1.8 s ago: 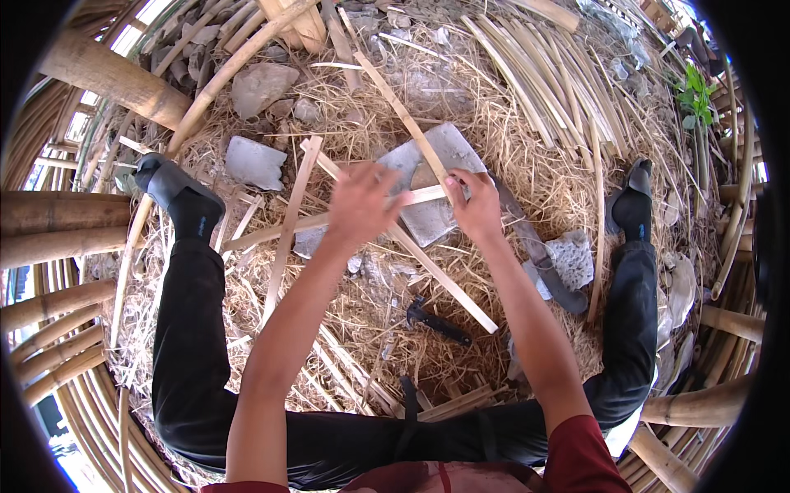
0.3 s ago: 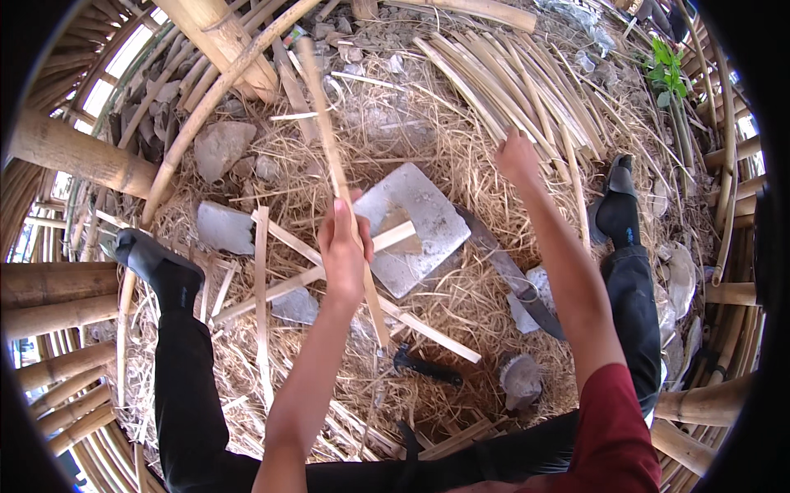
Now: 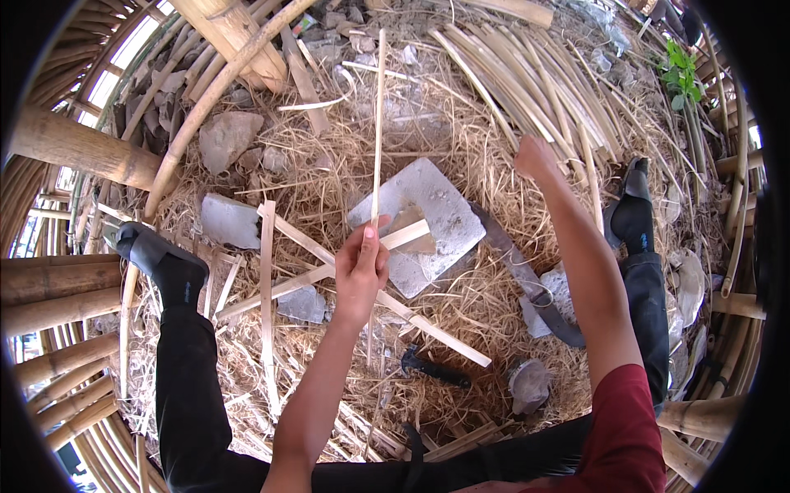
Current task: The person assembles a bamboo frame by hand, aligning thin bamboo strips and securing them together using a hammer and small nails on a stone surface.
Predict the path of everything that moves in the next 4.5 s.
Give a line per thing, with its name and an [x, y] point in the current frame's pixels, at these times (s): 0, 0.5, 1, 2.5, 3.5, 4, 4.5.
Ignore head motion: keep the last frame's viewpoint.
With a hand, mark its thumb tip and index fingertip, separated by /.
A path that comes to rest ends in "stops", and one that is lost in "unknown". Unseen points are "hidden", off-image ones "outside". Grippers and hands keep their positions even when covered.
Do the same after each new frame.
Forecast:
flat bamboo strip: [377, 197] [398, 250] [389, 247] [416, 253] [399, 217] [414, 237] [386, 238]
flat bamboo strip: [481, 89] [396, 216] [398, 249] [422, 245] [494, 149] stops
flat bamboo strip: hidden hidden hidden hidden [554, 87] [547, 174] [526, 131]
left hand: [366, 225]/[389, 222] [385, 229]/[409, 228] [382, 246]/[411, 245] [412, 269]/[443, 267] [400, 252]/[423, 252] [406, 255]/[432, 250] [383, 253]/[404, 247]
right hand: [523, 155]/[525, 153] [438, 325]/[424, 307] [425, 360]/[411, 345] [425, 384]/[430, 371] [561, 156]/[564, 156] [519, 320]/[519, 301] [522, 281]/[528, 264]

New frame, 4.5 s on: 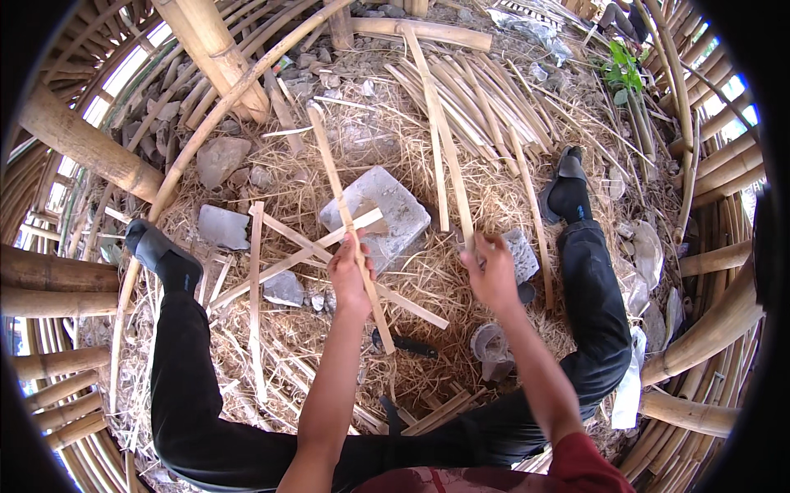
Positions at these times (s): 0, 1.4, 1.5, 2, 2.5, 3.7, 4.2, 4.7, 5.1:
flat bamboo strip: [349, 226] [372, 219] [376, 222] [377, 223] [347, 219] [391, 209] [388, 214] [383, 214] [344, 217]
flat bamboo strip: [444, 133] [429, 142] stops
flat bamboo strip: hidden [367, 207] [377, 219] [382, 216] [353, 214] [397, 202] [394, 210] [388, 210] [339, 218]
left hand: [348, 235]/[364, 233] [369, 233]/[390, 229] [372, 231]/[394, 231] [379, 231]/[394, 235] [352, 230]/[371, 231] [397, 249]/[411, 254] [394, 252]/[404, 252] [387, 247]/[401, 251] [341, 240]/[365, 240]
right hand: [464, 253]/[468, 240] [426, 341]/[418, 342] [425, 343]/[420, 347] [412, 346]/[411, 351] [400, 336]/[400, 324] [414, 344]/[412, 329] [400, 348]/[402, 338] [401, 349]/[401, 335] [393, 340]/[394, 326]

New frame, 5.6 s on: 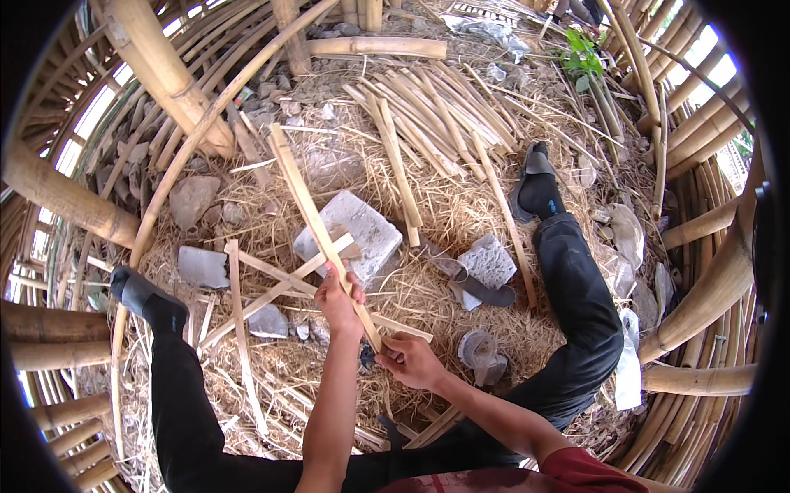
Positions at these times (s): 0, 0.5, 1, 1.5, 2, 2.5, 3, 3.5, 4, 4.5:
flat bamboo strip: [321, 237] [319, 230] [350, 240] [362, 248] [347, 256] [349, 260] [361, 258] [352, 243] [376, 229] [397, 206]
flat bamboo strip: [316, 237] [312, 226] [341, 234] [353, 246] [342, 257] [352, 259] [368, 262] [366, 238] [389, 225] [407, 204]
slightly curved bamboo strip: hidden [466, 113] [474, 120] [459, 190] [354, 260] [358, 257] [373, 260] [359, 237] [384, 227] [416, 221]
left hand: [325, 261]/[345, 264] [323, 256]/[341, 262] [348, 255]/[362, 266] [357, 258]/[374, 268] [347, 261]/[361, 265] [352, 261]/[366, 265] [368, 266]/[382, 273] [368, 266]/[384, 270] [385, 250]/[402, 254] [412, 257]/[430, 255]
right hand: [377, 360]/[380, 346] [489, 151]/[500, 160] [519, 148]/[513, 152] [461, 277]/[456, 277] [403, 349]/[399, 343] [396, 357]/[395, 345] [396, 361]/[395, 346] [405, 356]/[410, 336] [417, 351]/[420, 333] [435, 336]/[444, 320]

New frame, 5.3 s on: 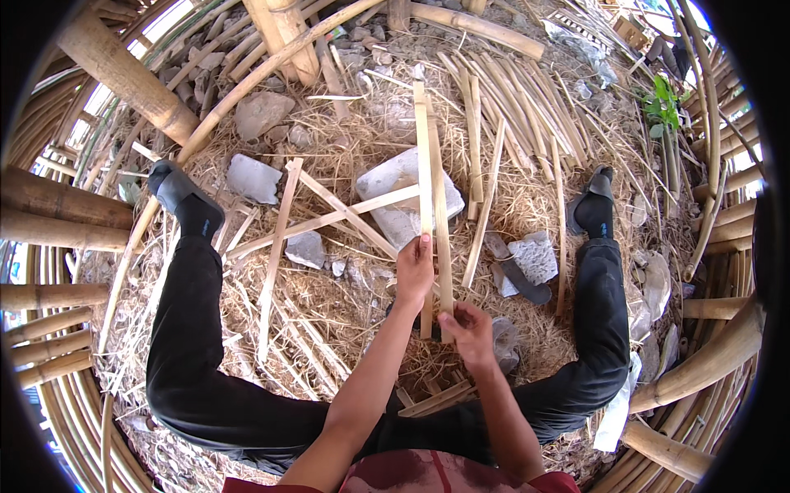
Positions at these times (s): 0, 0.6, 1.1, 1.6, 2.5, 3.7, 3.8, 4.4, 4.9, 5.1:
flat bamboo strip: [426, 210] [338, 248] stops
flat bamboo strip: [442, 222] [409, 149] [422, 138] [377, 151] [355, 147] [377, 143] [375, 143] [361, 150] [352, 153] [351, 156]
left hand: [425, 232]/[437, 244] [369, 240]/[351, 225] [391, 226]/[399, 210] [392, 207]/[396, 187] [402, 205]/[397, 184] [408, 205]/[400, 180] [408, 205]/[401, 178] [406, 207]/[396, 179] stops
right hand: [441, 317]/[445, 308] [439, 239]/[439, 239] [446, 230]/[443, 219] [419, 216]/[424, 212] [418, 217]/[421, 216] [417, 223]/[419, 216] stops

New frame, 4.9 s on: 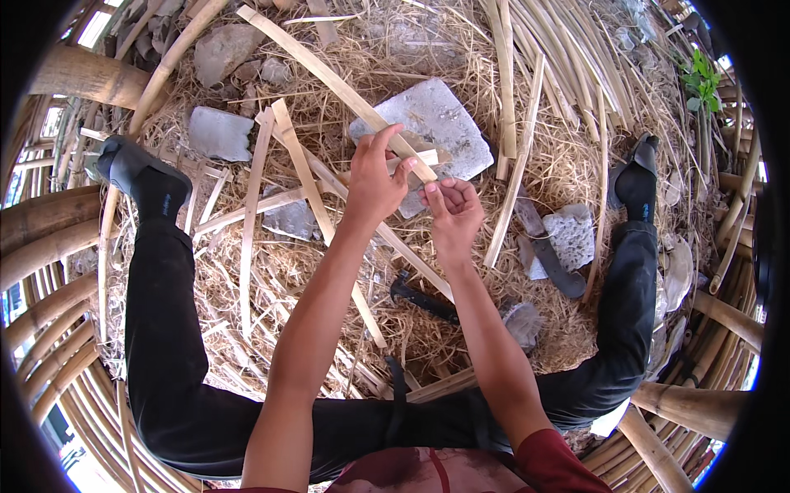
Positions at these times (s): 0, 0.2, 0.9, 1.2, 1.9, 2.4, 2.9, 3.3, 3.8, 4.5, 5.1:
right hand: [431, 184]/[440, 180] [431, 185]/[436, 177] [432, 183]/[433, 175] [428, 184]/[431, 177] [428, 189]/[432, 184] [430, 186]/[435, 181] [436, 185]/[439, 179] [438, 183]/[441, 177] [525, 195]/[521, 191] [522, 338]/[520, 338] [523, 329]/[521, 326]

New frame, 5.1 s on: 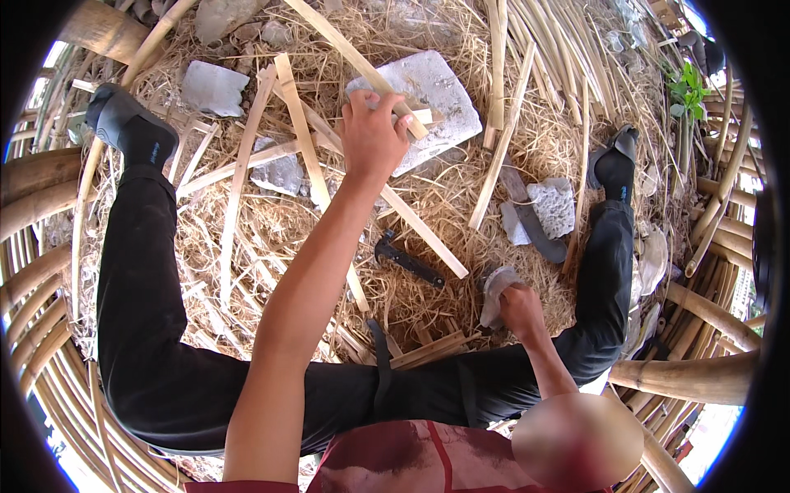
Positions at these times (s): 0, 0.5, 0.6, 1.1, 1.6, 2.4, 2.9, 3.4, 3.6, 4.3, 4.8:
small nail: hidden hidden hidden hidden [424, 111] [410, 115] [410, 113] [408, 113] [410, 115] stops
left hand: [404, 119]/[400, 100] [406, 122]/[406, 114] [407, 121]/[408, 114] [411, 134]/[405, 113] [411, 137]/[407, 113] [410, 136]/[406, 115] [408, 131]/[408, 117] [409, 126]/[407, 123] stops
right hand: [503, 299]/[501, 296] [483, 206]/[469, 174] [455, 180]/[439, 139] [454, 166]/[429, 138] [431, 114]/[423, 105] [424, 118]/[418, 109] [423, 122]/[416, 109] [422, 122]/[411, 109] [421, 120]/[413, 110] [421, 118]/[410, 107] [417, 195]/[409, 175]

